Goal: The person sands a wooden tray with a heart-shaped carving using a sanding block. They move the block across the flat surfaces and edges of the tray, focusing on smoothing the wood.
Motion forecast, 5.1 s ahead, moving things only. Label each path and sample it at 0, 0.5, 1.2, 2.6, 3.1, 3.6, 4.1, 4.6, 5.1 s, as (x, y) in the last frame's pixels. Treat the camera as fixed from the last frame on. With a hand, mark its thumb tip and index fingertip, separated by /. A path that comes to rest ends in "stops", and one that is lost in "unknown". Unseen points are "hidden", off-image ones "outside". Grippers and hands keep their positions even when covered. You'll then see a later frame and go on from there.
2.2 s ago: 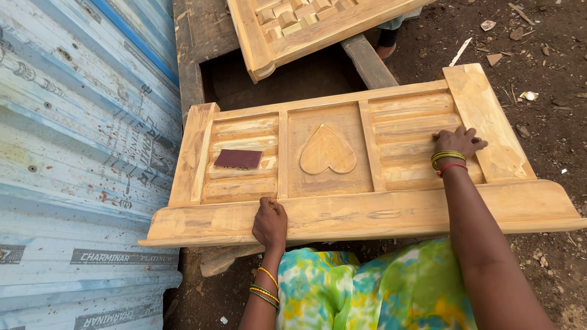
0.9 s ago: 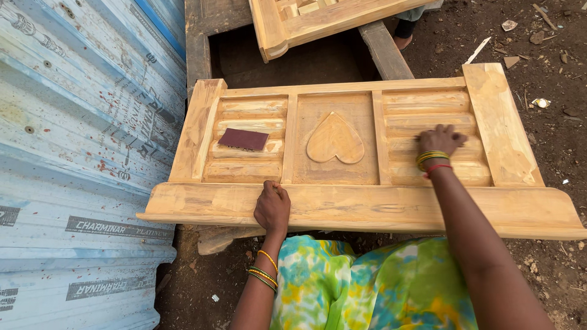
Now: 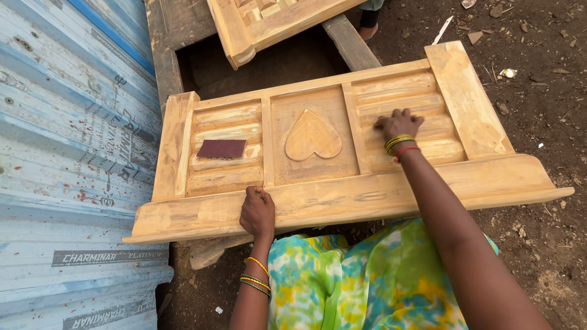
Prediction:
small folded maroon sandpaper: (380, 124) (398, 122) (411, 120) (396, 142) (433, 120) (418, 85) (421, 79) (437, 80) (424, 91)
left hand: (262, 191)/(258, 191) (263, 192)/(259, 193) (263, 192)/(259, 193) (266, 187)/(262, 190) (258, 183)/(252, 183) stops
right hand: (386, 121)/(379, 123) (404, 120)/(401, 123) (411, 120)/(412, 122) (412, 146)/(398, 141) (438, 127)/(442, 125) (423, 92)/(427, 84) (426, 87)/(425, 85) (441, 85)/(447, 83) (426, 96)/(424, 85)

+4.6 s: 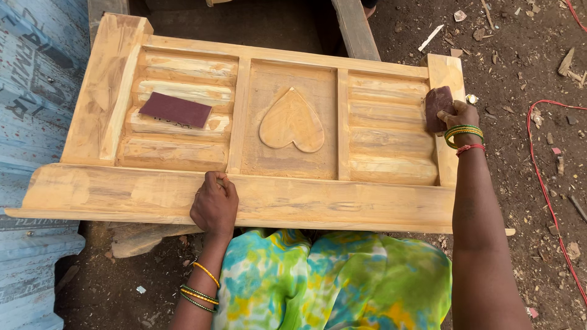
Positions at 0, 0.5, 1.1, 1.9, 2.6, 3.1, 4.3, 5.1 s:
small folded maroon sandpaper: (438, 107) (422, 115) (417, 107) (420, 113) (423, 110) (419, 120) (429, 117) (435, 125)
left hand: (226, 178)/(220, 177) (224, 179)/(218, 178) (226, 179)/(219, 177) (224, 177)/(218, 176) (228, 176)/(222, 175) (227, 177)/(222, 177) (230, 179)/(224, 178) (239, 178)/(233, 177)
right hand: (440, 114)/(446, 113) (423, 120)/(425, 108) (420, 114)/(420, 112) (426, 124)/(425, 114) (429, 122)/(430, 106) (431, 136)/(430, 119) (435, 130)/(428, 116) (433, 134)/(435, 126)

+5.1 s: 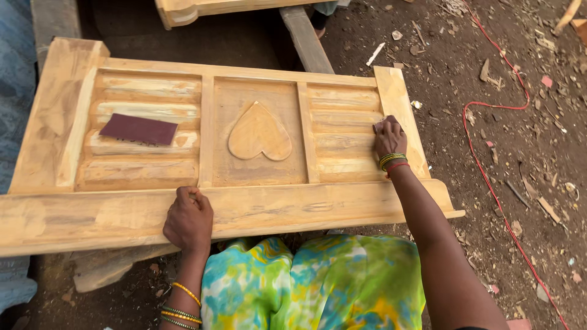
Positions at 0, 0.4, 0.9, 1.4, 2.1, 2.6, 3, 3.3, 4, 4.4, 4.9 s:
small folded maroon sandpaper: (381, 126) (377, 120) (393, 128) (380, 106) (376, 108) (372, 103) (378, 124) (389, 141) (384, 143) (393, 145) (379, 143)
right hand: (380, 134)/(380, 127) (388, 131)/(375, 119) (391, 134)/(396, 128) (384, 113)/(387, 112) (377, 108)/(381, 109) (379, 108)/(383, 109) (383, 127)/(386, 129) (391, 147)/(397, 145) (387, 145)/(392, 147) (393, 145)/(397, 142) (378, 145)/(386, 143)

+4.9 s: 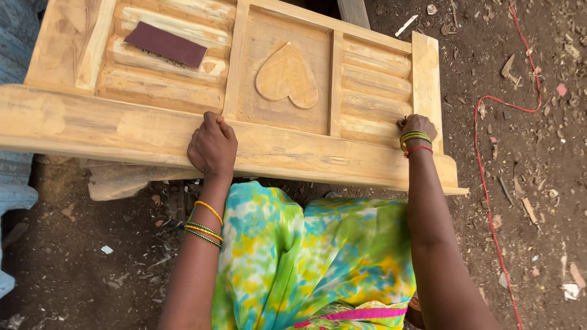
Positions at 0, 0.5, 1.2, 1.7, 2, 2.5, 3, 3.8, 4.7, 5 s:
small folded maroon sandpaper: (403, 123) (380, 124) (404, 129) (397, 126) (408, 128) (380, 123) (367, 118) (375, 124) (397, 130) (341, 115)
right hand: (401, 124)/(410, 124) (376, 120)/(381, 124) (400, 127)/(402, 130) (398, 125)/(405, 128) (400, 126)/(408, 131) (384, 123)/(390, 125) (374, 119)/(376, 121) (373, 128)/(378, 130) (394, 127)/(395, 129) (342, 117)/(341, 118)

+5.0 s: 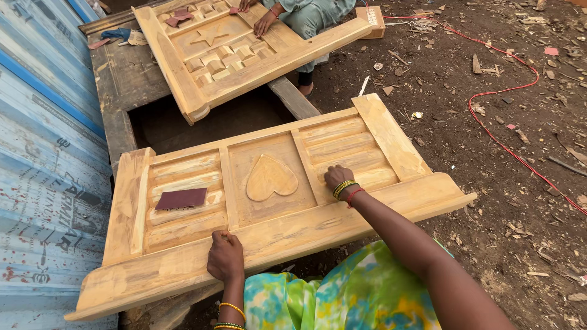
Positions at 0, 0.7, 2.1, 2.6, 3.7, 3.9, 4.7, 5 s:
small folded maroon sandpaper: (327, 178) (320, 183) (325, 186) (339, 180) (373, 165) (345, 186) (354, 190) (354, 183)
right hand: (329, 179)/(329, 180) (327, 179)/(328, 180) (332, 180)/(333, 178) (341, 179)/(346, 177) (367, 166)/(371, 165) (351, 185)/(348, 182) (360, 187)/(362, 185) (359, 189)/(361, 189)

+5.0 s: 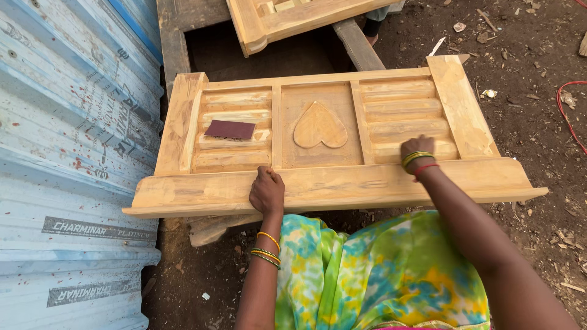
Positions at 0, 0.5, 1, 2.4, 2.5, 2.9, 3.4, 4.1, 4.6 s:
small folded maroon sandpaper: (405, 149) (436, 151) (418, 156) (399, 156) (438, 147) (390, 158) hidden hidden (376, 162)
right hand: (409, 157)/(411, 157) (430, 155)/(438, 154) (413, 159)/(425, 158) (404, 158)/(408, 156) (438, 151)/(439, 151) (397, 159)/(398, 162) (450, 148)/(452, 150) (444, 146)/(449, 148) (382, 157)/(381, 158)

